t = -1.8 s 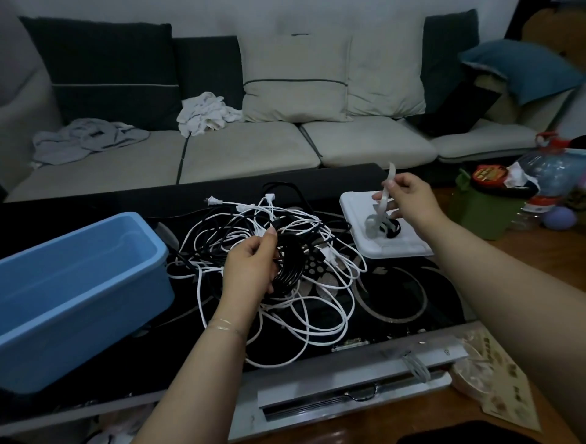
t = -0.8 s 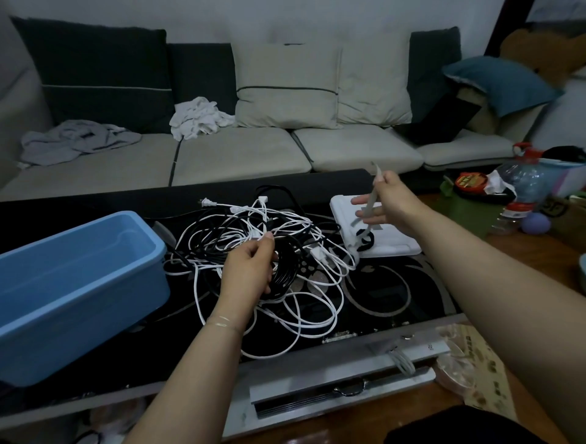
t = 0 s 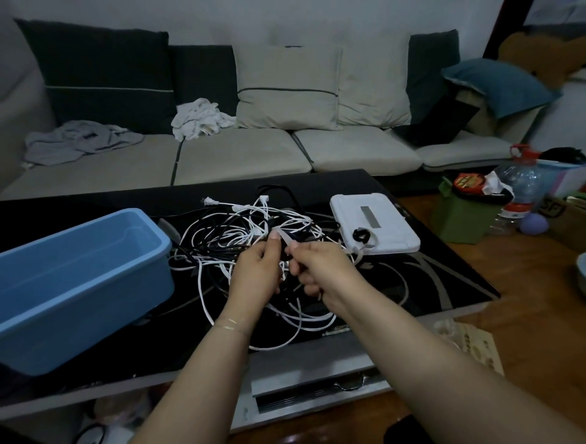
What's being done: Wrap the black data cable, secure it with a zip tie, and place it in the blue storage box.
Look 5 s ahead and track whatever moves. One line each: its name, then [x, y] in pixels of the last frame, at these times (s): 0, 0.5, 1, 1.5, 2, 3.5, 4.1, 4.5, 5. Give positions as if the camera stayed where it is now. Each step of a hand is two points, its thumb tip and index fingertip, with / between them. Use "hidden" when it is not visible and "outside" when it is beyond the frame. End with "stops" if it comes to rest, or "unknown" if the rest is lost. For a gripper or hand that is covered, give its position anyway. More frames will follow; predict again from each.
coiled black data cable: [286, 275] [265, 286] [274, 293] [274, 292] [289, 309] [295, 318] [299, 310] [297, 309] [282, 305]
pale gray cable tie: [287, 240] [272, 273] [270, 292] [268, 273] hidden [283, 268] [290, 264] [281, 263] [268, 257]
left hand: [275, 228]/[285, 260] [252, 235]/[256, 267] [265, 247]/[259, 286] [266, 249]/[272, 281] [297, 284]/[289, 303] [291, 278]/[293, 300] [297, 273]/[283, 270] [299, 279]/[306, 293] [272, 256]/[281, 272]
right hand: [288, 243]/[284, 253] [259, 257]/[277, 273] [262, 293]/[266, 287] [273, 281]/[257, 269] [270, 264]/[275, 295] [274, 266]/[276, 277] [284, 250]/[289, 267] [283, 262]/[283, 275] [276, 287]/[275, 256]

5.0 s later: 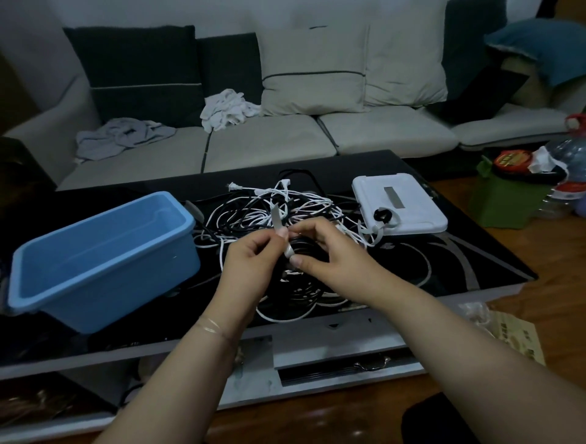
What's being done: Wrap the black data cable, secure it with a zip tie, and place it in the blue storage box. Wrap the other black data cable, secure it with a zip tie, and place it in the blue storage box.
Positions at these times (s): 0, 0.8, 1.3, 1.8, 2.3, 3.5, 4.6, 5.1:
coiled black data cable: [295, 276] [291, 279] [299, 265] [292, 272] [292, 275] [178, 197] hidden hidden
pale gray cable tie: [281, 231] [274, 227] [293, 236] [283, 256] hidden hidden hidden hidden
left hand: [284, 230]/[294, 245] [277, 218]/[296, 225] [260, 212]/[283, 246] [279, 228]/[289, 239] [284, 230]/[287, 239] [158, 200]/[158, 180] [206, 195]/[205, 198] [236, 254]/[210, 224]
right hand: [288, 259]/[288, 230] [283, 242]/[287, 229] [291, 230]/[295, 224] [282, 245]/[284, 235] [295, 234]/[295, 234] [292, 228]/[295, 228] [295, 257]/[287, 254] [290, 264]/[277, 258]

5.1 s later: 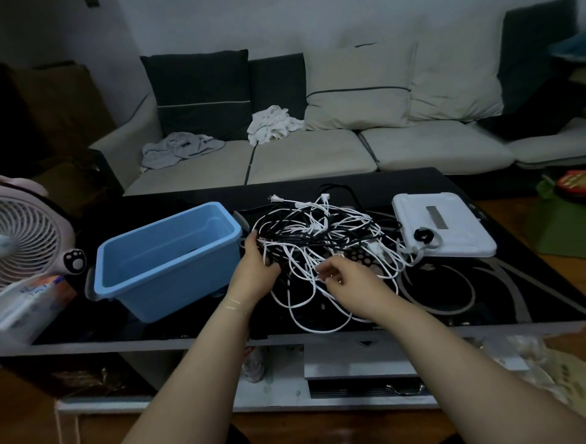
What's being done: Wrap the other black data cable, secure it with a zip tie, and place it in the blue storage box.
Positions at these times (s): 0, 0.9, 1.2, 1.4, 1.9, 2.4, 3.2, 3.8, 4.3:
long black data cable: [302, 241] [306, 246] [300, 247] [301, 245] [301, 253] [303, 303] [353, 372] [309, 388] [315, 362]
left hand: [276, 264]/[254, 234] [293, 239]/[290, 247] [285, 243]/[277, 243] [283, 237]/[277, 245] [252, 208]/[308, 229] [321, 254]/[328, 247] [294, 280]/[335, 319] [290, 275]/[305, 288] [325, 342]/[317, 345]
right hand: [327, 278]/[315, 270] [310, 251]/[313, 234] [314, 256]/[315, 249] [312, 246]/[319, 245] [310, 254]/[303, 240] [362, 248]/[335, 285] [315, 320]/[313, 317] [306, 329]/[304, 344] [322, 286]/[338, 307]

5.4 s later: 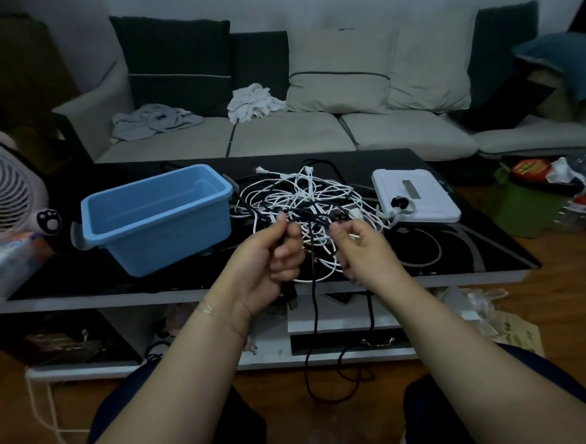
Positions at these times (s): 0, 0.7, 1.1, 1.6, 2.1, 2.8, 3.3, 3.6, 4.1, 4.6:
long black data cable: [313, 275] [303, 286] [308, 276] [311, 280] [316, 284] [285, 260] [288, 251] [306, 245] [327, 273] [318, 279]
left hand: [287, 212]/[298, 230] [245, 202]/[243, 181] [293, 230]/[300, 203] [312, 229]/[314, 273] [313, 238]/[331, 268] [259, 206]/[282, 198] [285, 221]/[285, 188] [309, 242]/[318, 202] [325, 239]/[324, 270] [315, 232]/[340, 254]
right hand: [328, 223]/[331, 238] [297, 280]/[298, 283] [302, 271]/[297, 272] [308, 256]/[306, 240] [310, 244]/[323, 252] [289, 282]/[280, 252] [299, 296]/[279, 272] [301, 277]/[307, 283] [317, 259]/[322, 242] [318, 228]/[314, 252]

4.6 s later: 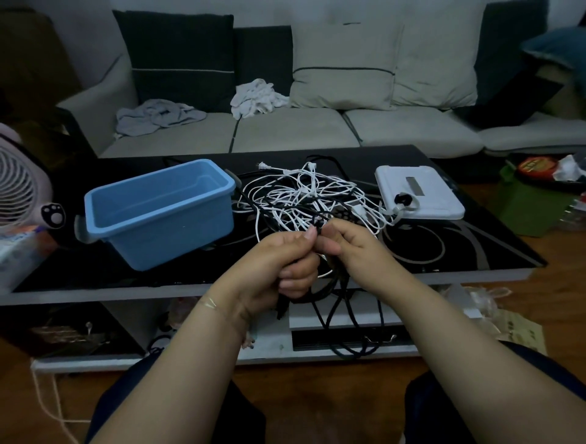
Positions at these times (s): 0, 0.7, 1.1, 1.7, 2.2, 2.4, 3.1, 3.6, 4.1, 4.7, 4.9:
long black data cable: [320, 275] [274, 244] [285, 228] [312, 257] [309, 254] [306, 266] [269, 249] [292, 232] [325, 266] [311, 256] [282, 233]
left hand: [318, 227]/[343, 250] [268, 205]/[280, 215] [299, 228]/[285, 188] [311, 208]/[342, 258] [318, 250]/[319, 271] [318, 235]/[327, 271] [249, 194]/[271, 203] [303, 222]/[299, 221] [343, 254]/[336, 277] [304, 216]/[342, 240] [258, 196]/[301, 197]
right hand: [321, 223]/[317, 248] [288, 273]/[286, 282] [290, 280]/[295, 294] [319, 237]/[328, 240] [350, 204]/[367, 233] [345, 204]/[347, 237] [279, 279]/[277, 266] [309, 296]/[296, 274] [343, 254]/[346, 236] [327, 220]/[327, 240] [298, 264]/[293, 254]

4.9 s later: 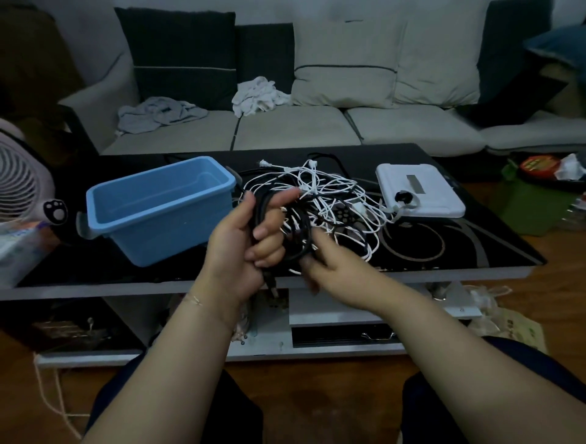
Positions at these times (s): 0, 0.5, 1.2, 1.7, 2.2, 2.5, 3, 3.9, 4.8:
long black data cable: [282, 229] [241, 218] [257, 215] [326, 264] [322, 260] [304, 246] [260, 229] [313, 264] [314, 251]
left hand: [257, 192]/[300, 193] [216, 194]/[246, 181] [264, 195]/[268, 183] [333, 234]/[332, 275] [327, 225]/[355, 264] [287, 205]/[332, 228] [230, 199]/[267, 194] [322, 228]/[317, 268] [318, 248]/[332, 254]
right hand: [298, 260]/[293, 250] [294, 286]/[280, 271] [293, 261]/[289, 253] [320, 244]/[325, 242] [345, 199]/[338, 204] [323, 219]/[309, 235] [293, 278]/[282, 243] [299, 274]/[319, 266] [335, 227]/[328, 217]

